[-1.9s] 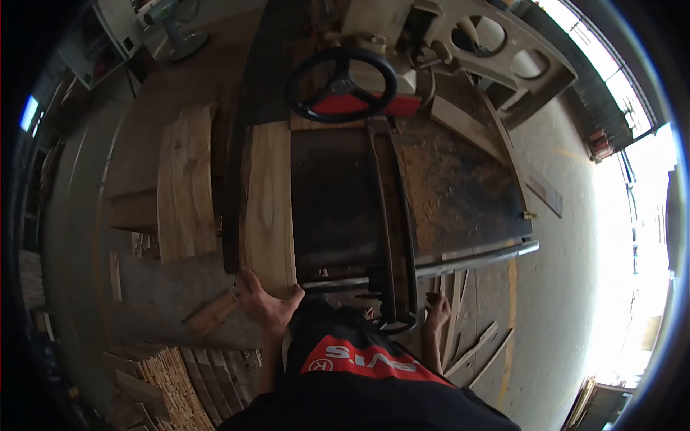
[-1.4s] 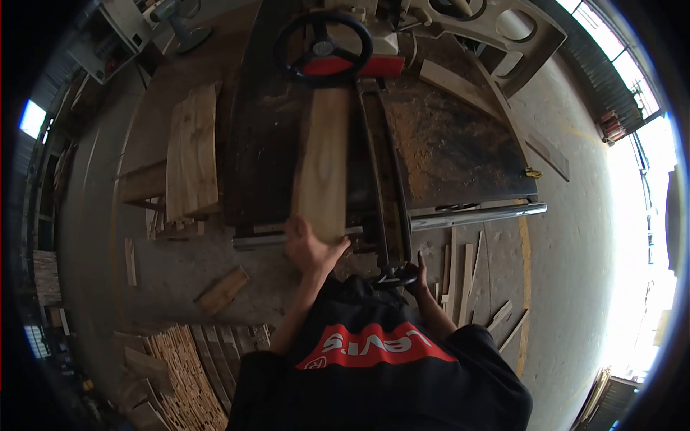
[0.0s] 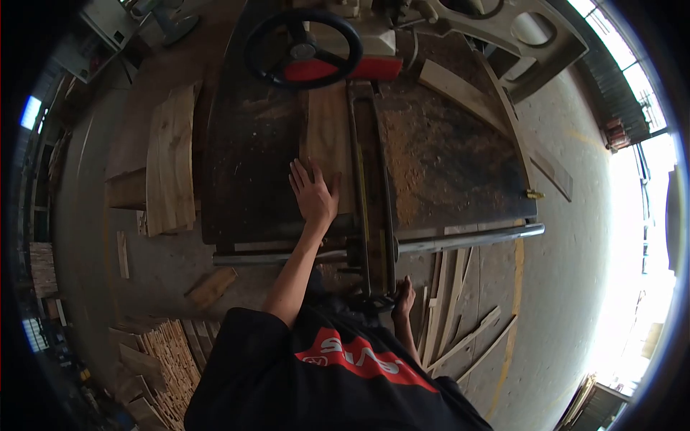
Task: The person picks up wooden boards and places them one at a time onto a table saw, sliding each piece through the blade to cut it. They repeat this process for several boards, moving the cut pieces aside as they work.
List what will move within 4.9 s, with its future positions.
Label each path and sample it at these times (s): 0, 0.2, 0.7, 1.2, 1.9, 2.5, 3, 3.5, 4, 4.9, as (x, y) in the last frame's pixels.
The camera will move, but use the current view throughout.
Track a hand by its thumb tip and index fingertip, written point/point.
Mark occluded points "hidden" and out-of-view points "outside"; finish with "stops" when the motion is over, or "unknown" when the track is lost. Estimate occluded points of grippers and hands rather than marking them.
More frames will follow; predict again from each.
light wooden board: (328, 145) (324, 124) (286, 106) (286, 106) (286, 106) hidden hidden hidden hidden hidden
wide wooden board: (170, 162) (170, 162) (170, 162) (175, 162) (218, 187) (312, 200) (316, 195) (314, 195) (316, 195) (315, 185)
saw rip fence with handwheel: (373, 194) (375, 191) (391, 192) (390, 197) (384, 188) (375, 191) stops
left hand: (336, 173)/(309, 156) (335, 150)/(308, 136) (238, 143)/(200, 132) (160, 197)/(147, 215) (222, 244)/(219, 237) (284, 267)/(282, 260) (326, 263)/(280, 246) (325, 259)/(278, 241) (322, 249)/(277, 233) (317, 244)/(277, 228)

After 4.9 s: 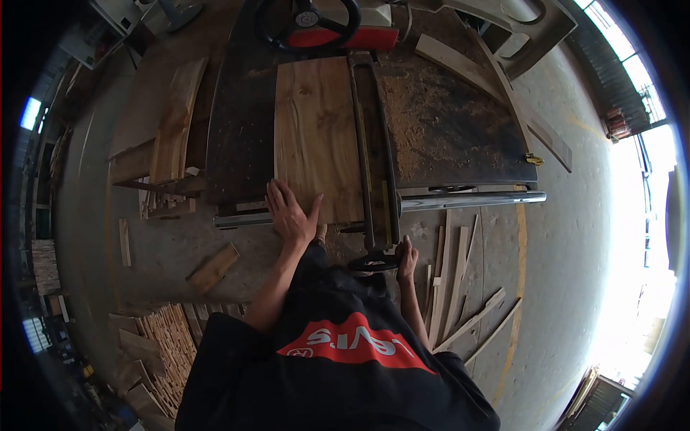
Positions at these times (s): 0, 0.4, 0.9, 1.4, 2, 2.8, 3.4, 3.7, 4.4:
wide wooden board: (317, 138) (316, 143) (318, 134) (316, 93) (306, 73) (303, 57) hidden hidden hidden
two-tone wooden board: (176, 121) (176, 121) (176, 121) (176, 121) (176, 121) (177, 122) (292, 176) (306, 166) (326, 144)
saw rip fence with handwheel: (375, 151) (371, 149) (369, 150) (367, 156) (405, 158) (390, 152) (378, 157) (374, 153) (376, 149)
left hand: (319, 195)/(280, 179) (320, 197)/(281, 184) (317, 190)/(282, 177) (310, 125)/(283, 113) (288, 95)/(262, 88) (194, 145)/(186, 145) (266, 208)/(298, 191) (277, 199)/(252, 198) (344, 192)/(311, 170)
right hand: (410, 237)/(403, 254) (416, 239)/(405, 255) (414, 237)/(407, 253) (420, 245)/(411, 255) (426, 236)/(416, 243) (425, 249)/(416, 252) (410, 235)/(405, 246) (406, 232)/(402, 245) (414, 233)/(403, 248)

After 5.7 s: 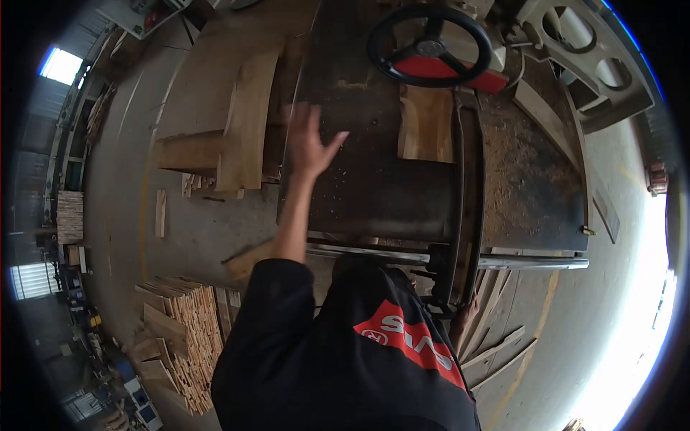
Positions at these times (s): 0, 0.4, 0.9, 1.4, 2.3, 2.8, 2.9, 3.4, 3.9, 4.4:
wavy-edged wooden board: (247, 121) (246, 117) (297, 178) (427, 211) (428, 204) (428, 197) (428, 196) (426, 139) (422, 126) (421, 109)
left hand: (344, 134)/(314, 107) (264, 157)/(223, 148) (251, 225)/(317, 203) (371, 251)/(355, 231) (429, 247)/(398, 223) (426, 247)/(397, 224) (426, 245)/(399, 223) (428, 166)/(403, 146) (434, 143)/(403, 124) (278, 141)/(243, 124)
right hand: (474, 291)/(468, 289) (470, 293)/(465, 288) (470, 289)/(463, 289) (467, 284)/(458, 293) (475, 287)/(457, 300) (476, 287)/(461, 297) (476, 287)/(461, 297) (476, 289)/(461, 300) (476, 296)/(468, 293) (478, 297)/(472, 292)

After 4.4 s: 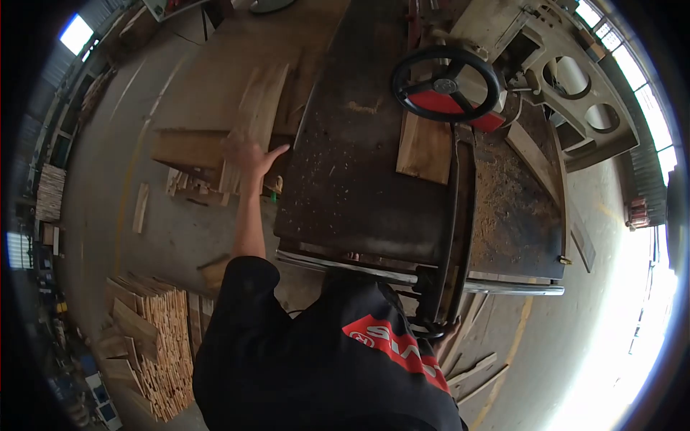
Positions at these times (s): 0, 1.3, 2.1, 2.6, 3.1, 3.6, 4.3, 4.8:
streaky-grained wooden board: (254, 124) (254, 124) (413, 206) (416, 209) (423, 212) (428, 165) (433, 135) (433, 135)
narrow pale wooden board: hidden (255, 131) (255, 131) (255, 131) (255, 131) (255, 131) (254, 123) (322, 188)
saw rip fence with handwheel: (457, 226) (448, 232) (450, 230) (443, 222) (442, 221) (439, 225) (455, 228) (450, 230)
left hand: (285, 152)/(253, 129) (377, 262)/(352, 238) (426, 271)/(411, 241) (423, 269)/(406, 242) (425, 267)/(407, 240) (435, 195)/(414, 167) (250, 162)/(222, 147) (273, 231)/(322, 221)
right hand: (459, 319)/(454, 314) (452, 308)/(441, 314) (455, 308)/(443, 322) (453, 307)/(437, 319) (452, 308)/(440, 321) (449, 313)/(439, 314) (448, 318)/(438, 310) (451, 316)/(443, 309)

